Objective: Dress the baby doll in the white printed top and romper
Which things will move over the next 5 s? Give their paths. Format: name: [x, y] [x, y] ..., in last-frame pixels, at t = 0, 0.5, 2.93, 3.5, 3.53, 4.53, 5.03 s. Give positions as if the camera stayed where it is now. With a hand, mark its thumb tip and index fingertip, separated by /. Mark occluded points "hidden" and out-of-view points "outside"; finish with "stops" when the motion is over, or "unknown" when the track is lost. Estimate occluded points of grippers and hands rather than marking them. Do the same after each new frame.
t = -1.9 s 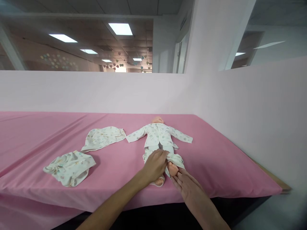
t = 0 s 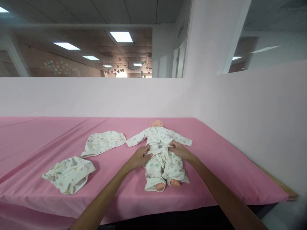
white pants with green print: [164, 166] [164, 162] [165, 161] [164, 160] [164, 160] [166, 156] [166, 156]
left hand: [153, 154]/[151, 154] [149, 139]/[148, 141] [148, 148]/[146, 147] [148, 140]/[145, 141] [147, 140]/[145, 141] [145, 140]/[144, 140] [145, 135]/[144, 134]
right hand: [169, 147]/[171, 148] [168, 140]/[170, 142] unknown

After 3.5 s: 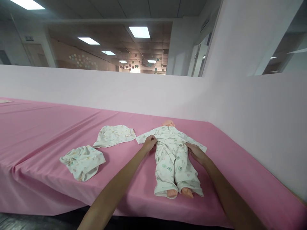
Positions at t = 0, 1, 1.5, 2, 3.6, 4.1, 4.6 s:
left hand: [158, 140]/[155, 140] [155, 139]/[155, 139] [156, 134]/[154, 133] unknown

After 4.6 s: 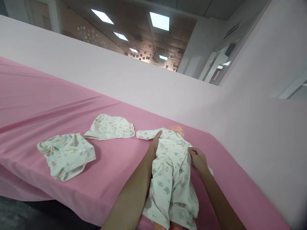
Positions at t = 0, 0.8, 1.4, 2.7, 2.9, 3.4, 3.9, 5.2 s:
baby doll: [174, 157] [173, 158] [173, 159] [175, 165] stops
white pants with green print: [172, 178] [172, 179] [172, 176] [176, 193] stops
white long-sleeved top with green print: [173, 137] [173, 137] [173, 137] [174, 141] [174, 146] [176, 148] [178, 150] [175, 147]
right hand: [188, 150]/[188, 151] [165, 143]/[166, 147] [167, 134]/[167, 136] [201, 150]/[197, 150] [194, 166]/[192, 163] [196, 171]/[193, 170] [181, 169]/[183, 178] [179, 129]/[179, 134]

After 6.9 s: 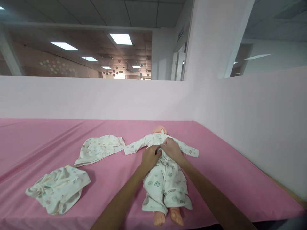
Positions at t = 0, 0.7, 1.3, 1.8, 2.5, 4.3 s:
white long-sleeved top with green print: [161, 142] [161, 143] [161, 142] [177, 143] [173, 143] [176, 147]
left hand: [159, 150]/[162, 149] [159, 150]/[159, 146] [158, 146]/[160, 150] [129, 138]/[129, 142] [141, 140]/[140, 139] unknown
right hand: [163, 143]/[165, 143] [165, 147]/[164, 147] [163, 145]/[165, 147] [192, 138]/[191, 141] [148, 142]/[147, 144] [177, 135]/[178, 135]

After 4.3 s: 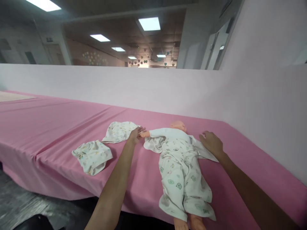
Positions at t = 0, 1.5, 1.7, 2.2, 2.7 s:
white long-sleeved top with green print: [196, 146] [206, 155] [209, 156] [209, 159] [211, 160]
right hand: [200, 133]/[201, 134] [252, 160]/[254, 162] [222, 146]/[227, 149] [224, 151]/[222, 153] [224, 152]/[220, 156]

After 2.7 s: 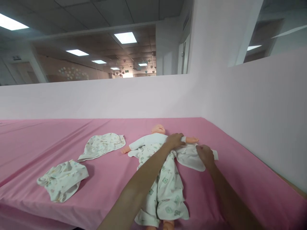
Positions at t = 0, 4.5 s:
baby doll: [159, 159] [141, 155]
white pants with green print: [162, 183] [153, 178]
white long-sleeved top with green print: [190, 156] [219, 151]
left hand: [185, 143]/[183, 138] [143, 141]/[146, 143]
right hand: [198, 146]/[197, 150] [163, 147]/[164, 145]

